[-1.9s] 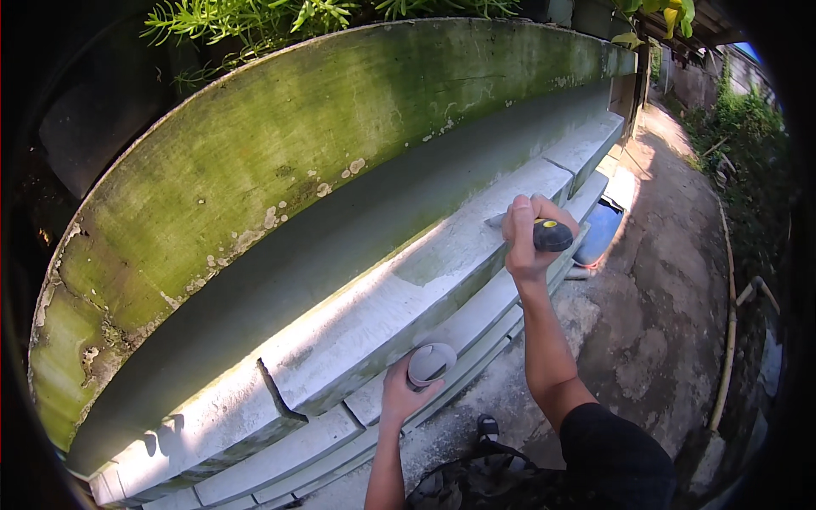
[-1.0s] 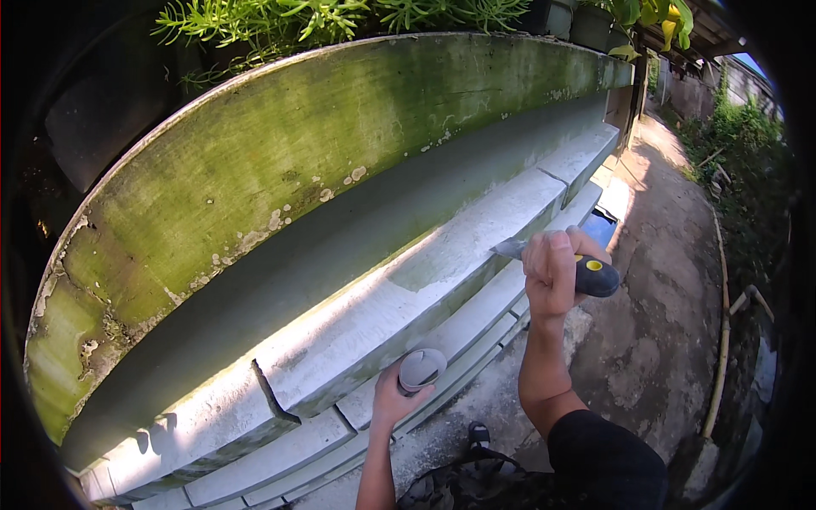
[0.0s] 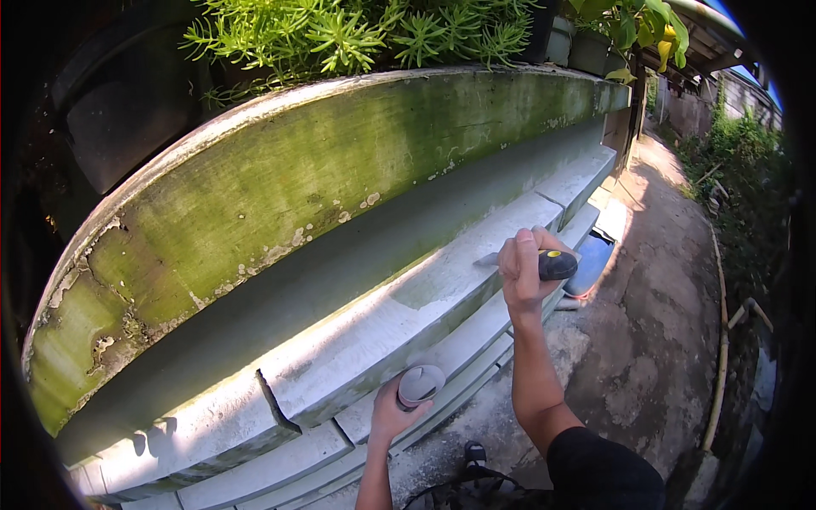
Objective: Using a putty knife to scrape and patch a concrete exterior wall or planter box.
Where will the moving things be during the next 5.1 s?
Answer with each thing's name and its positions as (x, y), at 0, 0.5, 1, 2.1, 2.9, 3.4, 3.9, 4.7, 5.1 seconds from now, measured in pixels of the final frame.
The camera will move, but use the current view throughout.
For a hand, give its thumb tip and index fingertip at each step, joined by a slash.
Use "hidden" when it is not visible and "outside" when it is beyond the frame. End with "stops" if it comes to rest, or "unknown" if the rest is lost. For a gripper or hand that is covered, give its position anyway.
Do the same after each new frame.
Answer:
putty knife with black and yellow handle: (541, 264) (529, 254) (549, 281) (539, 273) (546, 262) (540, 254) (517, 245) (531, 245) (551, 261)
right hand: (516, 236)/(522, 269) (519, 228)/(522, 260) (550, 256)/(550, 289) (533, 251)/(534, 282) (525, 236)/(530, 270) (522, 224)/(527, 258) (512, 220)/(516, 253) (511, 218)/(518, 251) (538, 233)/(540, 269)

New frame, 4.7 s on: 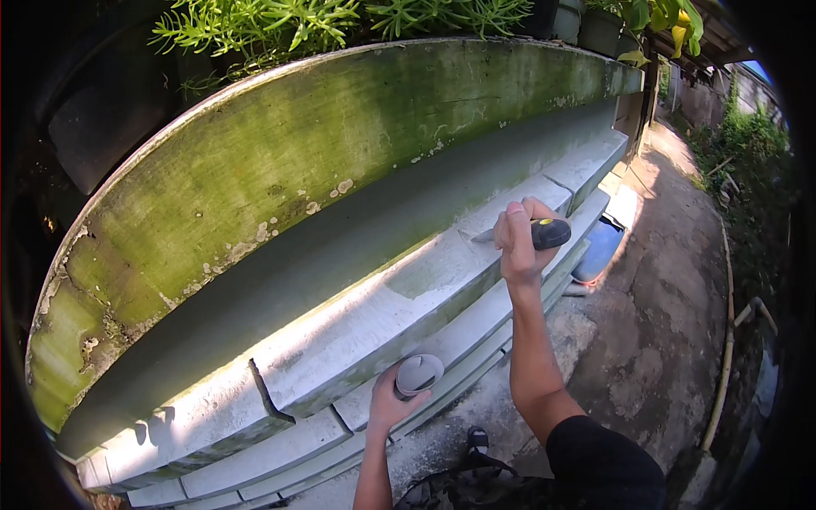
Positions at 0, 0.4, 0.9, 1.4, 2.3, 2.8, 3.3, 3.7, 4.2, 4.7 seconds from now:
putty knife with black and yellow handle: (534, 233) (555, 252) (556, 257) (558, 249) (532, 253) (564, 285) (564, 285) (559, 282) (511, 246) (534, 255)
right hand: (513, 205)/(521, 240) (542, 222)/(543, 260) (544, 227)/(547, 265) (546, 217)/(548, 252) (527, 224)/(532, 259) (552, 248)/(554, 283) (551, 249)/(553, 283) (535, 251)/(538, 285) (512, 232)/(518, 265) (522, 226)/(526, 263)

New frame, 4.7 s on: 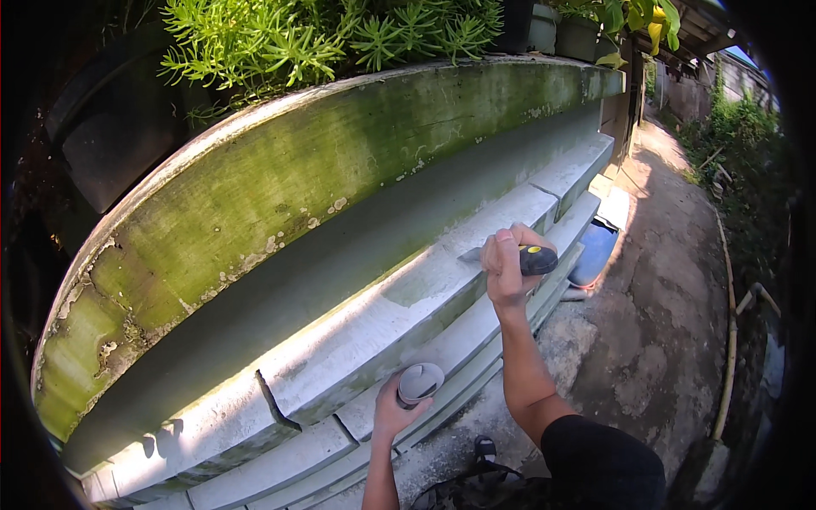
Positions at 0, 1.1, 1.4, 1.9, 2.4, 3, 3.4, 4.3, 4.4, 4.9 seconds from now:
putty knife with black and yellow handle: (520, 259) (521, 255) (539, 268) (533, 245) (561, 293) (585, 469) (591, 322) (500, 274) (507, 271) (504, 286)
right hand: (507, 232)/(513, 268) (501, 230)/(505, 264) (504, 229)/(510, 266) (516, 219)/(523, 258) (593, 293)/(577, 300) (606, 467)/(588, 469) (613, 345)/(598, 315) (514, 278)/(504, 258) (514, 280)/(504, 260) (507, 300)/(500, 278)

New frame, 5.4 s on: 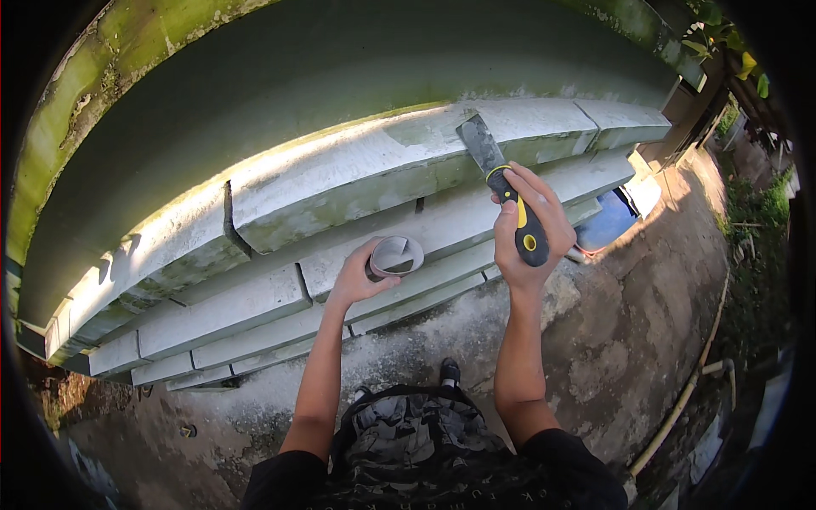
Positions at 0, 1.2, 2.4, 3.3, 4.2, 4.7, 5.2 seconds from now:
putty knife with black and yellow handle: (505, 186) (494, 174) (483, 158) (503, 158) (564, 153) (547, 127) (580, 128)
right hand: (509, 204)/(515, 174) (482, 186)/(492, 163) (468, 170)/(476, 149) (491, 161)/(502, 142) (567, 112)/(556, 148) (569, 91)/(561, 133) (609, 91)/(597, 132)

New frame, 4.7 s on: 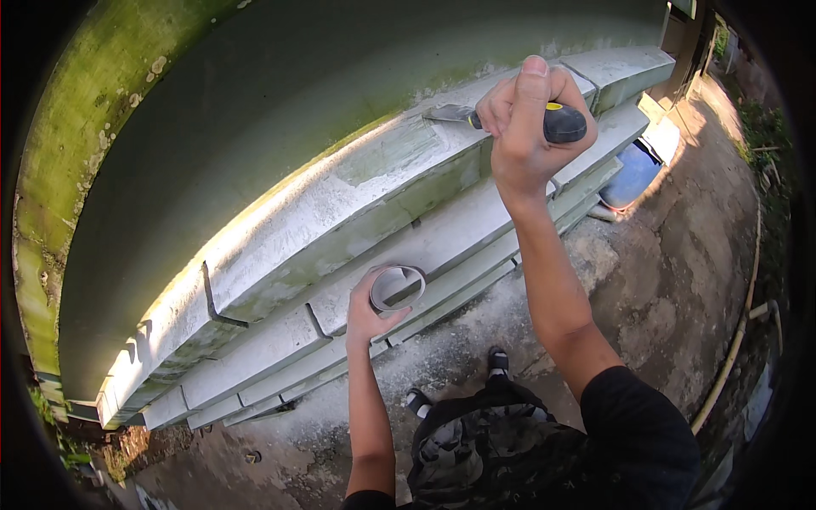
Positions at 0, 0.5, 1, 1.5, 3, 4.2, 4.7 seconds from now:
putty knife with black and yellow handle: (518, 120) (564, 112) (562, 110) (537, 98) (528, 156) (521, 172) (545, 126)
rolled sheet of sandpaper: (396, 289) (398, 288) (400, 293) (400, 290) (381, 264) stops
left hand: (407, 308)/(391, 272) (408, 307)/(392, 273) (413, 311)/(392, 275) (415, 307)/(387, 273) (392, 292)/(367, 296) (403, 250)/(362, 248) (408, 260)/(365, 254)
right hand: (535, 61)/(540, 122) (593, 47)/(590, 110) (594, 46)/(586, 99) (568, 46)/(563, 89) (569, 144)/(568, 173) (555, 163)/(558, 199) (575, 83)/(581, 128)

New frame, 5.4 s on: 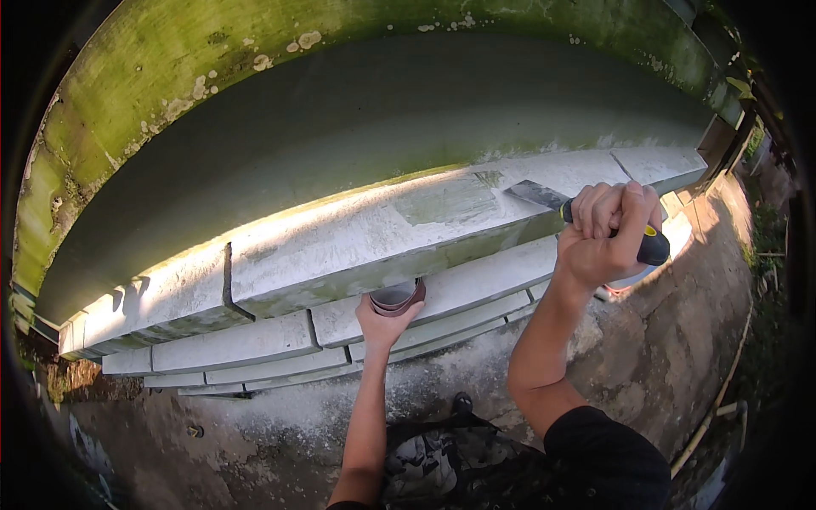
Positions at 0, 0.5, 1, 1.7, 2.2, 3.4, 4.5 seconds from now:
putty knife with black and yellow handle: (589, 219) (600, 223) (586, 208) (555, 189) (556, 190) (587, 208) (566, 195)
right hand: (627, 178)/(621, 222) (625, 175)/(622, 226) (612, 169)/(614, 218) (584, 154)/(587, 202) (588, 158)/(589, 205) (604, 173)/(606, 218) (599, 177)/(600, 219)

